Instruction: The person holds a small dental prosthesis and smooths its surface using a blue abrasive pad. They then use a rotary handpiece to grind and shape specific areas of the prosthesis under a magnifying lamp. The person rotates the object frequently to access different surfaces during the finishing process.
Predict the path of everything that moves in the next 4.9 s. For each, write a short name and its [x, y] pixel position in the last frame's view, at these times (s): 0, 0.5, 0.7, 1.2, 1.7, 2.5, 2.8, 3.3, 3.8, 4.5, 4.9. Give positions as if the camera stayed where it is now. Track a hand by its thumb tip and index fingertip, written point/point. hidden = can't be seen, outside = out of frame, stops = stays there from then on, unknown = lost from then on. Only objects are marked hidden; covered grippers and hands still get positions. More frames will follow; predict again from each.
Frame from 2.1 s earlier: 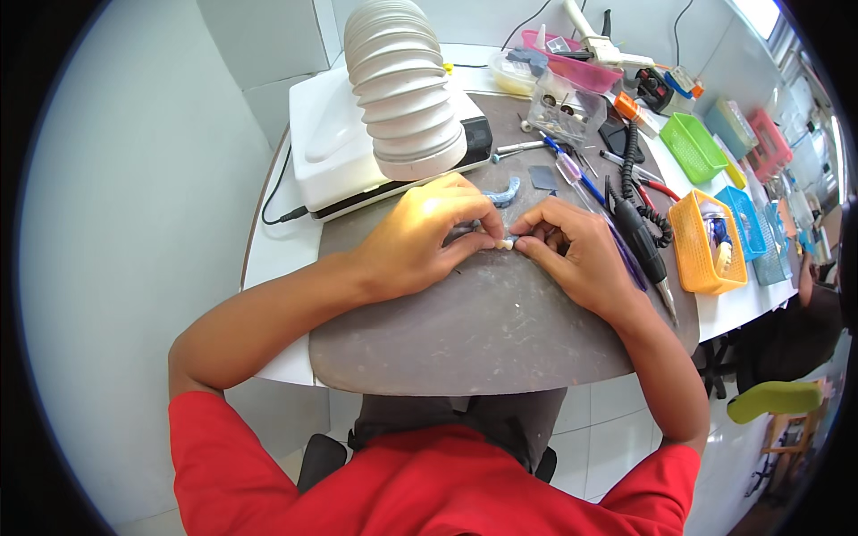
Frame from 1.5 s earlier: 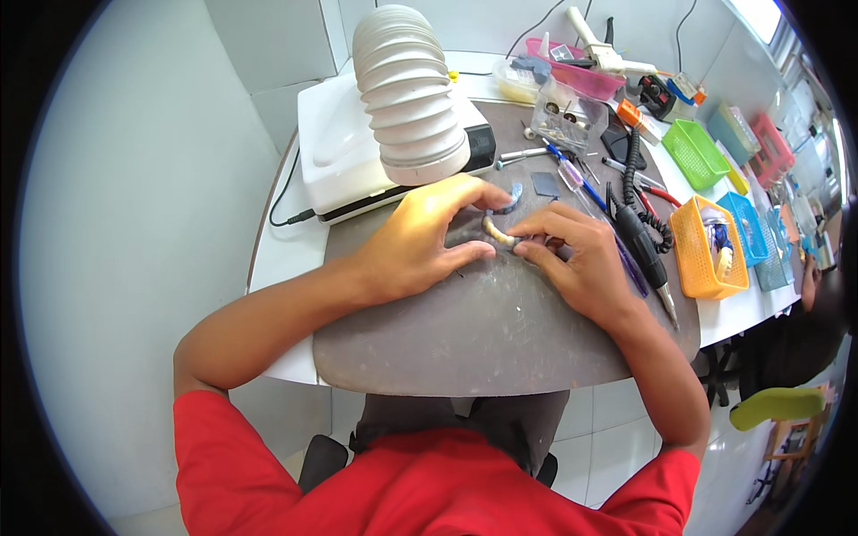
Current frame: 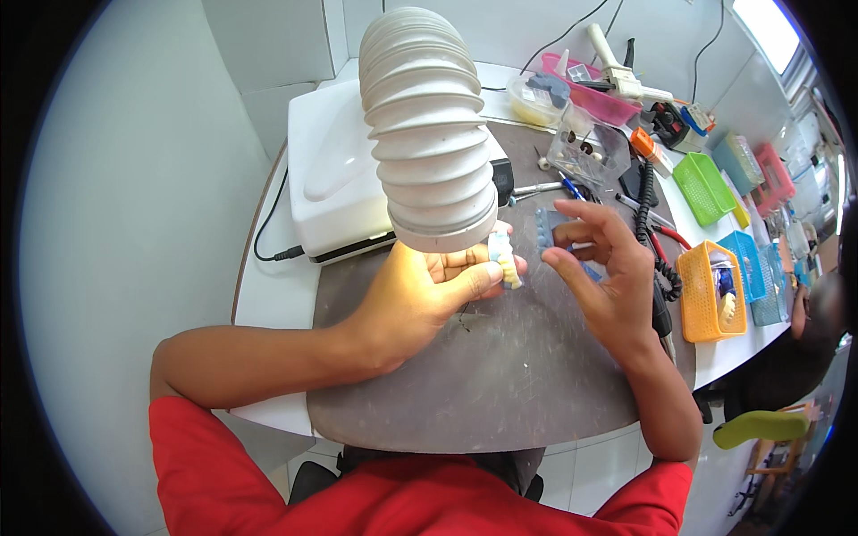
blue-gray dental model with cream teeth: [503, 259] [510, 261] [513, 262] [512, 262] [509, 264] [513, 266] [511, 263] [509, 264] [521, 275] [521, 294] [524, 301]
plain blue-gray dental arch model: [548, 232] [531, 255] [534, 256] [533, 260] [531, 262] [533, 264] [533, 260] [528, 255] [528, 257] [525, 275] [529, 282]
left hand: [499, 271]/[503, 231] [508, 279]/[508, 230] [514, 277]/[511, 231] [501, 265]/[504, 224] [500, 256]/[513, 227] [502, 258]/[516, 233] [506, 259]/[517, 232] [507, 262]/[509, 234] [511, 295]/[505, 230] [508, 315]/[527, 257] [513, 326]/[536, 269]
right hand: [552, 255]/[557, 213] [537, 285]/[541, 237] [538, 286]/[543, 237] [543, 289]/[544, 237] [538, 305]/[540, 230] [533, 307]/[540, 230] [537, 302]/[542, 246] [529, 304]/[544, 254] [539, 295]/[555, 250] [540, 298]/[547, 251] [538, 298]/[550, 257]

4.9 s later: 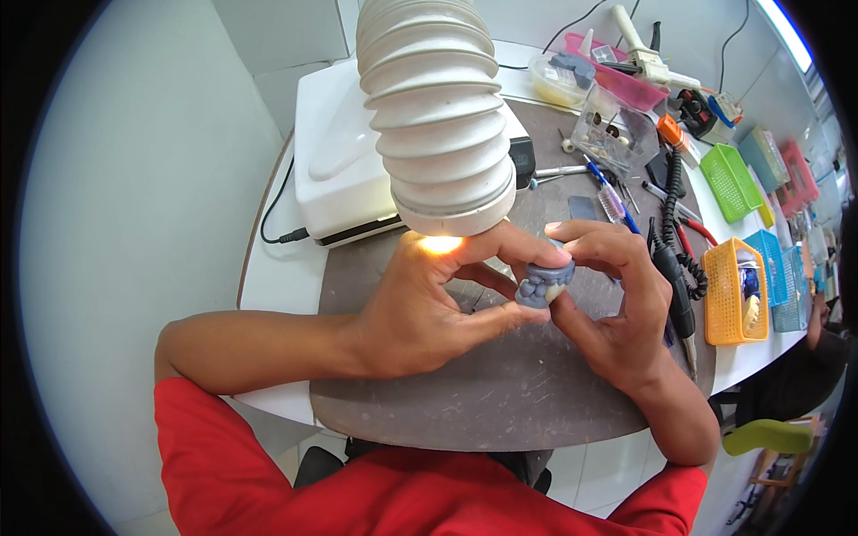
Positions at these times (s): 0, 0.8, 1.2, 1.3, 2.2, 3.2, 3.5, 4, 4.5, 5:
blue-gray dental model with cream teeth: [542, 293] [549, 285] [551, 296] [552, 297] [550, 300] [544, 297] [542, 295] [541, 288] [521, 269] [508, 267]
plain blue-gray dental arch model: [547, 273] [556, 267] [562, 279] [562, 279] [559, 279] [548, 275] [546, 273] [546, 268] [526, 252] [523, 256]
blue paper strip with red back: [612, 273] [612, 273] [612, 273] [612, 273] [612, 273] [612, 273] [612, 273] [612, 273] [612, 273] [601, 250]
left hand: [528, 320]/[556, 259] [515, 301]/[549, 245] [521, 309]/[554, 257] [523, 310]/[553, 258] [520, 316]/[550, 258] [522, 321]/[553, 258] [522, 317]/[555, 256] [521, 312]/[551, 252] [502, 286]/[524, 243] [493, 280]/[514, 251]
right hand: [557, 290]/[571, 246] [570, 294]/[574, 251] [568, 304]/[577, 258] [566, 307]/[579, 258] [568, 311]/[581, 257] [564, 309]/[574, 256] [564, 310]/[574, 255] [564, 302]/[572, 252] [596, 258]/[603, 225] [595, 253]/[603, 235]

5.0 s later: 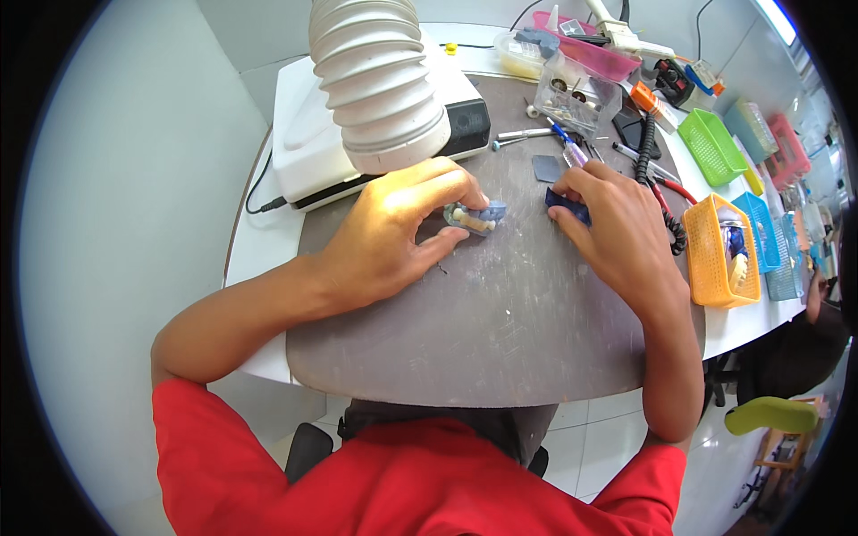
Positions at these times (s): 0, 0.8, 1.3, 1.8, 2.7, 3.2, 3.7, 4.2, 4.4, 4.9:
blue paper strip with red back: [567, 205] [528, 252] [523, 260] [523, 264] [514, 262] [504, 257] [500, 252] [502, 265] stops
left hand: [458, 236]/[474, 205] [466, 235]/[477, 216] [466, 244]/[475, 219] stops
right hand: [563, 210]/[571, 193] [516, 225]/[527, 239] [510, 227]/[518, 243] [515, 233]/[523, 236] [511, 236]/[514, 216] [504, 229]/[509, 212] [506, 227]/[510, 216] [503, 236]/[504, 215] [502, 237]/[504, 215] [508, 239]/[511, 217]

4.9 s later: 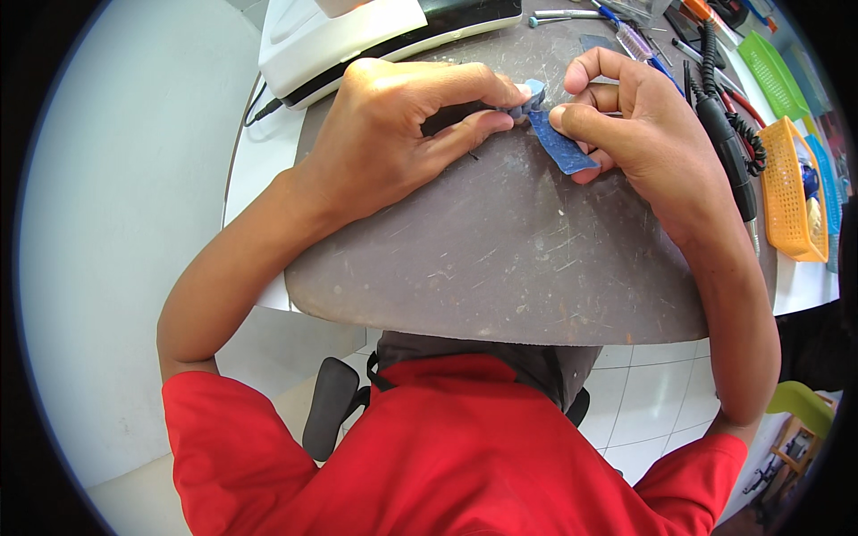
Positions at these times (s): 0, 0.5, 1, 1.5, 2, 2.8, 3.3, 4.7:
left hand: [495, 123]/[512, 96] [493, 117]/[509, 95] [493, 112]/[509, 92] [478, 116]/[511, 91] [493, 110]/[513, 87] stops
right hand: [562, 119]/[563, 97] [565, 108]/[573, 94] [566, 118]/[570, 98] [562, 115]/[566, 98] [550, 111]/[565, 92] [535, 101]/[557, 85] [541, 102]/[562, 88] [545, 109]/[561, 99]

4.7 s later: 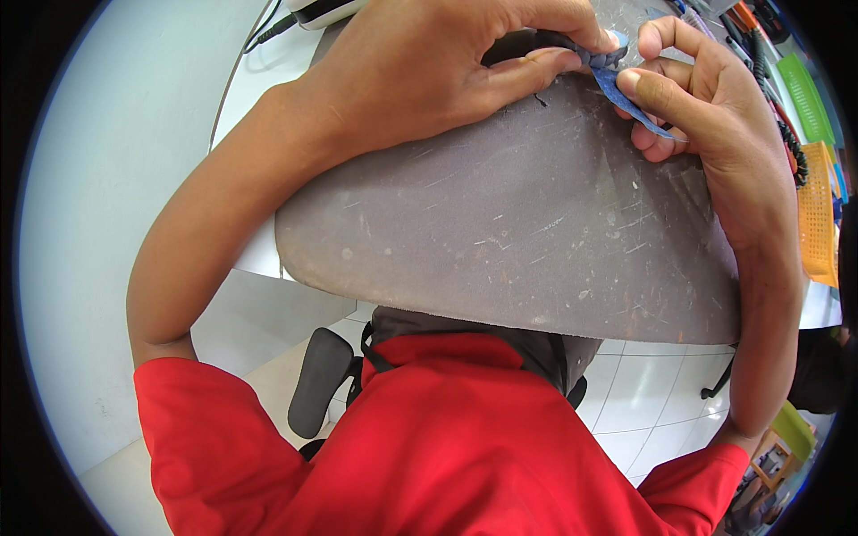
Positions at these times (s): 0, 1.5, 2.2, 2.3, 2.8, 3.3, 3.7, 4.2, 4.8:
blue paper strip with red back: [626, 102] [634, 129] [628, 132] [627, 131] [633, 132] [628, 124] stops
left hand: [573, 60]/[601, 43] [579, 70]/[611, 42] [573, 71]/[614, 41] [572, 70]/[617, 42] [576, 70]/[620, 44] [570, 61]/[617, 39] [571, 63]/[620, 44] [577, 66]/[621, 47] [577, 69]/[612, 46]
right hand: [622, 71]/[634, 65] [627, 90]/[638, 76] [618, 88]/[631, 76] [619, 88]/[631, 76] [624, 90]/[634, 76] [622, 84]/[634, 75] [622, 71]/[629, 69] [627, 74]/[628, 62] [625, 84]/[628, 62]

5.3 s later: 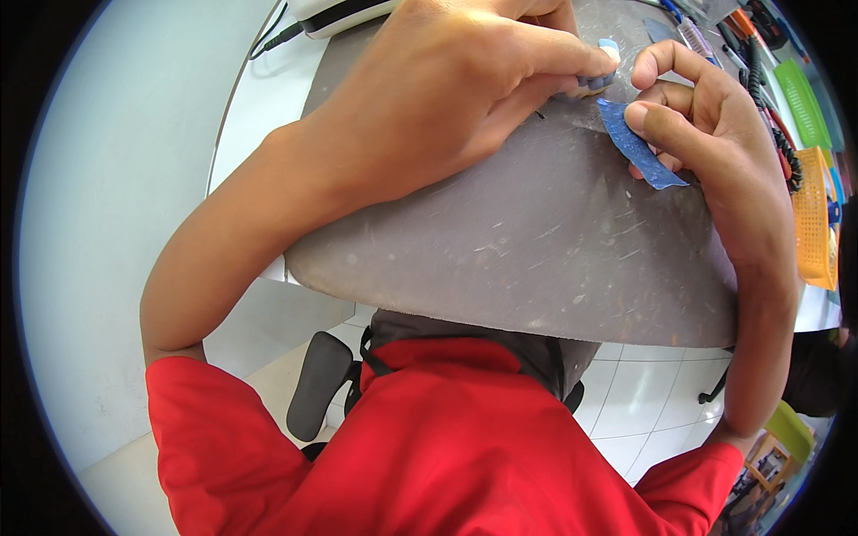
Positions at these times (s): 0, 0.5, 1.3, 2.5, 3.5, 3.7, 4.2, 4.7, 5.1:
plain blue-gray dental arch model: [605, 70] [604, 71] [606, 60] [607, 58] [605, 59] [606, 60] [605, 57] stops
blue paper strip with red back: [637, 146] [622, 152] [634, 160] [663, 114] [627, 122] [631, 114] [615, 110] stops
left hand: [572, 81]/[614, 57] [572, 85]/[612, 60] [574, 97]/[608, 76] [576, 92]/[594, 73] [577, 91]/[590, 76] [584, 92]/[584, 79] [583, 91]/[583, 77] [571, 102]/[582, 87] [582, 97]/[607, 80]
right hand: [631, 112]/[630, 88] [622, 115]/[627, 91] [633, 124]/[646, 110] [672, 153]/[673, 132] [675, 171]/[664, 126] [679, 158]/[668, 118] [664, 151]/[656, 120] [647, 140]/[653, 112] [649, 142]/[646, 115]

